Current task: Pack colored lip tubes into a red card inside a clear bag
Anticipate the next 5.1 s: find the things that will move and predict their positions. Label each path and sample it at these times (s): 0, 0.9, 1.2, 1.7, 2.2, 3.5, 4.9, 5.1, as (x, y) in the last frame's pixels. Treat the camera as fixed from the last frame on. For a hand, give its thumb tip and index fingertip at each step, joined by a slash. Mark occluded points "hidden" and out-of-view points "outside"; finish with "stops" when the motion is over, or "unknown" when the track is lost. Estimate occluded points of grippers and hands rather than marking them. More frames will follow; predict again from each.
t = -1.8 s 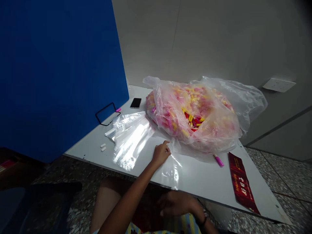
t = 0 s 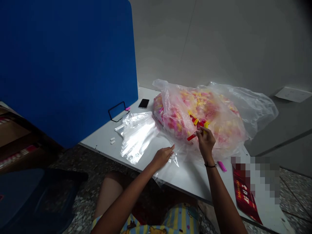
small clear plastic bag: (168, 166) (166, 173) (166, 172) (166, 171) (165, 164) (169, 161) stops
yellow lip tube: (206, 125) (190, 135) (214, 139) (227, 175) (221, 170) stops
red lip tube: (193, 136) (182, 149) (195, 147) (206, 173) (206, 171) (208, 168) stops
left hand: (172, 153)/(175, 145) (174, 154)/(175, 145) (174, 155)/(175, 146) (172, 155)/(174, 150) (166, 147)/(168, 145) (169, 147)/(169, 144) (171, 149)/(171, 145) unknown
right hand: (199, 131)/(201, 127) (187, 141)/(186, 138) (205, 144)/(206, 141) (217, 173)/(218, 172) (211, 170)/(211, 167) (225, 175)/(220, 170) (226, 175)/(227, 171) (227, 173)/(227, 169)

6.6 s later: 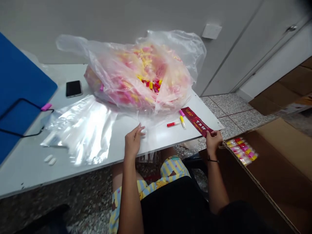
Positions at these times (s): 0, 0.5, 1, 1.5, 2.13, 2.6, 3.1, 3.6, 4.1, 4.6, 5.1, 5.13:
small clear plastic bag: (148, 138) (148, 137) (153, 143) (153, 145) (157, 148) (158, 149) (163, 151) (165, 153) (159, 156) (155, 152) (148, 144) (148, 143)
dark red printed card: (197, 122) (211, 109) (216, 114) (210, 123) (213, 132) (214, 133) (213, 137) (199, 135) (177, 140) (160, 144) (150, 142) (150, 141)
left hand: (141, 129)/(141, 123) (139, 132)/(140, 122) (144, 135)/(149, 125) (145, 136)/(150, 126) (151, 140)/(156, 131) (151, 142)/(157, 132) (155, 142)/(161, 134) (161, 140)/(165, 134) (164, 139)/(168, 132) (159, 136)/(162, 131) (150, 135)/(152, 131) (149, 134)/(151, 130)
right hand: (208, 130)/(211, 132) (242, 122)/(244, 120) (244, 125)/(257, 121) (239, 122)/(246, 116) (246, 127)/(250, 115) (245, 128)/(253, 117) (242, 127)/(249, 117) (225, 123)/(226, 114) (196, 122)/(193, 116) (178, 129)/(172, 130) (183, 121)/(181, 121) (184, 122)/(183, 120)

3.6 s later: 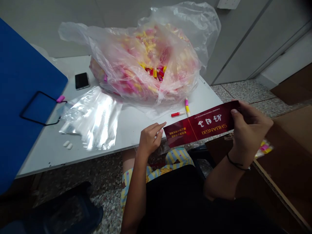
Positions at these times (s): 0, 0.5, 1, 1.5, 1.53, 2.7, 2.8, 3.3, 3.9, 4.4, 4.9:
small clear plastic bag: (167, 142) (161, 144) (157, 140) (151, 133) (151, 132) (146, 134) stops
dark red printed card: (204, 125) (179, 130) (162, 134) (153, 131) (153, 130) (147, 132) stops
yellow lip tube: (188, 111) (188, 111) (188, 111) (187, 108) (187, 109) (174, 110) (173, 110) (175, 107) (170, 116) (167, 123) (166, 124)
left hand: (162, 129)/(167, 123) (166, 128)/(170, 121) (161, 125)/(165, 120) (152, 124)/(155, 120) (151, 123)/(154, 120) (162, 132)/(156, 118) stops
right hand: (233, 111)/(237, 100) (200, 111)/(197, 104) (181, 118)/(175, 120) (187, 111)/(186, 111) (188, 111)/(187, 110) (175, 115)/(177, 105) (174, 115)/(176, 104) (177, 111)/(179, 107) (174, 110)/(178, 109) (169, 116)/(167, 115) (165, 118)/(165, 115)

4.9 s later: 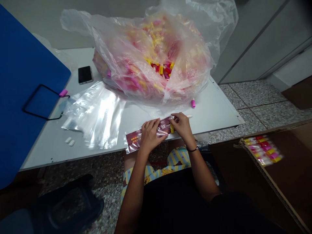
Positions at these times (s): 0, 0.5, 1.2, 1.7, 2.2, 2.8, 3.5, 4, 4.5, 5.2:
yellow lip tube: (172, 127) (172, 128) (172, 129) (172, 130) (170, 128) (168, 127) (166, 128) (166, 128) (164, 129) (160, 132)
right hand: (170, 119)/(170, 115) (171, 119)/(171, 117) (171, 117)/(171, 120) (170, 118)/(172, 122) (169, 119)/(168, 112) (167, 120)/(168, 114) (164, 117)/(166, 114) (166, 121)/(168, 117) (164, 125)/(164, 117) (167, 130)/(164, 121)

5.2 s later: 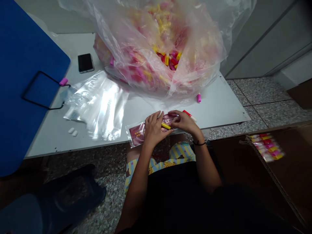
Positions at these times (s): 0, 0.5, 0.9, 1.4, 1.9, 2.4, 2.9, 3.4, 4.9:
small clear plastic bag: (152, 129) (153, 130) (153, 129) (154, 128) (151, 125) (154, 124) (155, 123) stops
dark red printed card: (154, 128) (155, 129) (155, 128) (155, 127) (153, 124) (156, 124) stops
yellow lip tube: (165, 125) (163, 126) (163, 125) (164, 125) (161, 124) (159, 124) stops
left hand: (171, 129)/(165, 113) (155, 122)/(156, 124) (159, 125)/(157, 121) (168, 128)/(160, 116) (173, 133)/(165, 115) (159, 123)/(158, 116) (154, 126)/(156, 115) (159, 130)/(156, 115) (152, 121)/(157, 115)
right hand: (172, 124)/(168, 115) (172, 126)/(166, 115) (171, 125)/(167, 115) (172, 123)/(169, 117) (173, 125)/(171, 117) (174, 127)/(173, 119) (166, 135)/(163, 116) (168, 131)/(163, 115) (168, 128)/(164, 121)

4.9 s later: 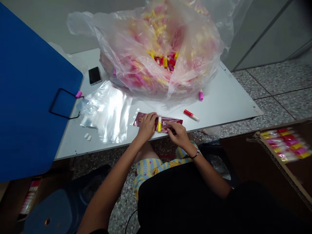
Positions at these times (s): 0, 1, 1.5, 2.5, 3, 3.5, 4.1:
red lip tube: (191, 115) (191, 115) (191, 115) (192, 110) (181, 116) (174, 123) (163, 125)
left hand: (154, 122)/(159, 116) (157, 127)/(159, 114) (162, 133)/(159, 116) (170, 132)/(166, 112) stops
right hand: (168, 129)/(164, 122) (165, 140)/(160, 123) (171, 132)/(168, 119) (191, 108)/(198, 114) (182, 116)/(184, 104) (180, 114)/(175, 113) (167, 119)/(168, 106)

